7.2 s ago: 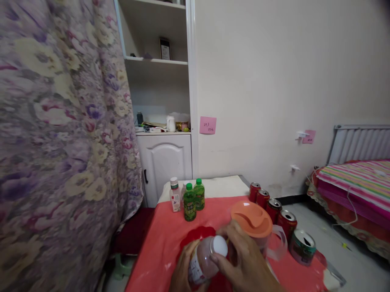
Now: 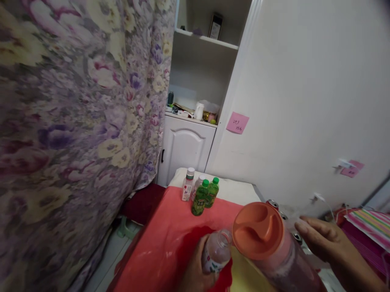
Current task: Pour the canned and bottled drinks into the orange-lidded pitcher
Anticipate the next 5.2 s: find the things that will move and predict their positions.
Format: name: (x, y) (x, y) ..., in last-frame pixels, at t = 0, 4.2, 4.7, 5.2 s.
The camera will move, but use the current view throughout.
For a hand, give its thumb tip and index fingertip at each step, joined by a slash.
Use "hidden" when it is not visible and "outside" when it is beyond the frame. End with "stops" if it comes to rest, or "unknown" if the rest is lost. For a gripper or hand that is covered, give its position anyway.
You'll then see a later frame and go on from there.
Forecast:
clear pitcher with orange lid: (277, 251) (289, 250) stops
right hand: (295, 224)/(307, 247) (297, 212)/(317, 235) (298, 209)/(315, 231) (298, 208)/(317, 230)

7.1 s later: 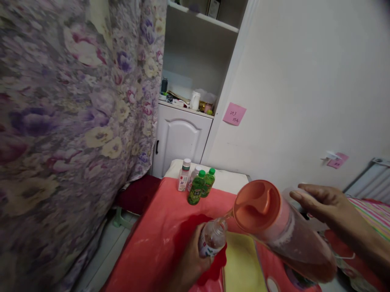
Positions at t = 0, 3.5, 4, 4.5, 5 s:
clear plastic bottle with green leaf label: (212, 238) (206, 233) (206, 237) (205, 245) (203, 252)
white bottle cap: (272, 284) (272, 284) (275, 284) outside (226, 238)
clear pitcher with orange lid: (283, 230) (264, 243) (262, 253) stops
left hand: (218, 254)/(213, 228) (212, 248)/(204, 222) (212, 253)/(205, 224) (210, 263)/(203, 229) (208, 274)/(204, 233)
right hand: (290, 193)/(308, 212) (280, 284)/(280, 274) (274, 284)/(275, 281) outside/(235, 288) (227, 252)/(221, 229)

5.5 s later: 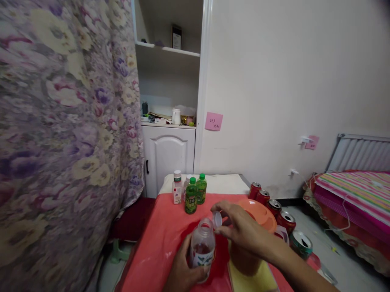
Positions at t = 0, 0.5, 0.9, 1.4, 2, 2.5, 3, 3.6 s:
white bottle cap: (218, 219) (211, 220) (210, 218) (209, 217) (207, 216) stops
right hand: (221, 232)/(212, 215) (218, 230)/(203, 216) (213, 225)/(204, 227) (213, 225)/(207, 228) (196, 221)/(207, 211) (205, 231)/(210, 210) (207, 233)/(202, 210) (203, 234)/(201, 208)

